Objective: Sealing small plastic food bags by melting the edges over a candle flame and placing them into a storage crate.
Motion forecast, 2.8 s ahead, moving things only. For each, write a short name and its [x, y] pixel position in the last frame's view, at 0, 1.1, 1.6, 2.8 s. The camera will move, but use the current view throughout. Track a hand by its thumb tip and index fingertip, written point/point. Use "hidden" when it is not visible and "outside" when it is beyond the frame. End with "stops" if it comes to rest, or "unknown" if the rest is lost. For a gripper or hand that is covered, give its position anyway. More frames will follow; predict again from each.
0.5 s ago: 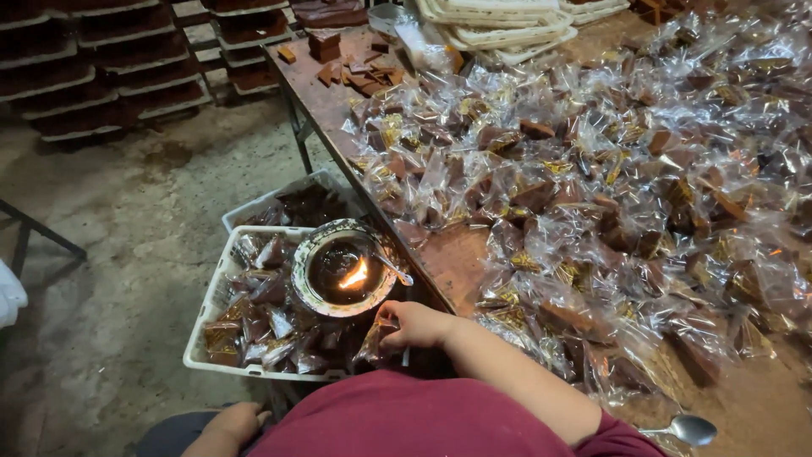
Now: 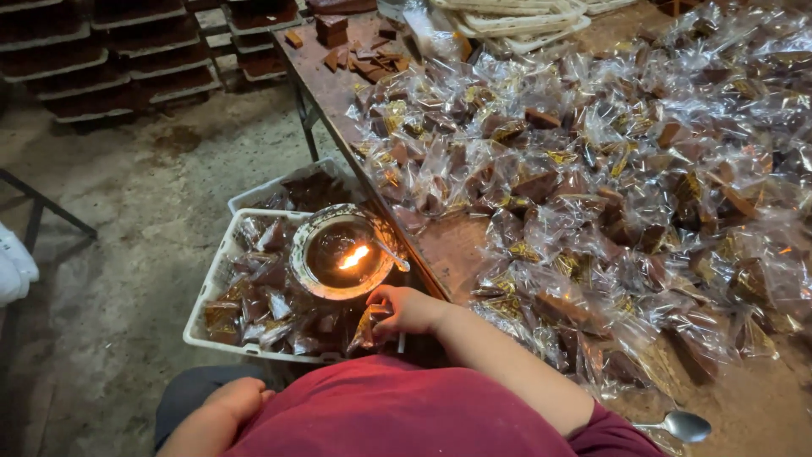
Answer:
small clear plastic bag of brown sweets: [368, 326] [346, 299] [336, 311] [344, 311]
left hand: [276, 393]/[263, 407] [333, 320]/[331, 299] [334, 324]/[330, 305] [341, 324]/[332, 301]
right hand: [378, 332]/[369, 306] [374, 276]/[382, 292] [361, 322]/[367, 315] [360, 298]/[367, 311]

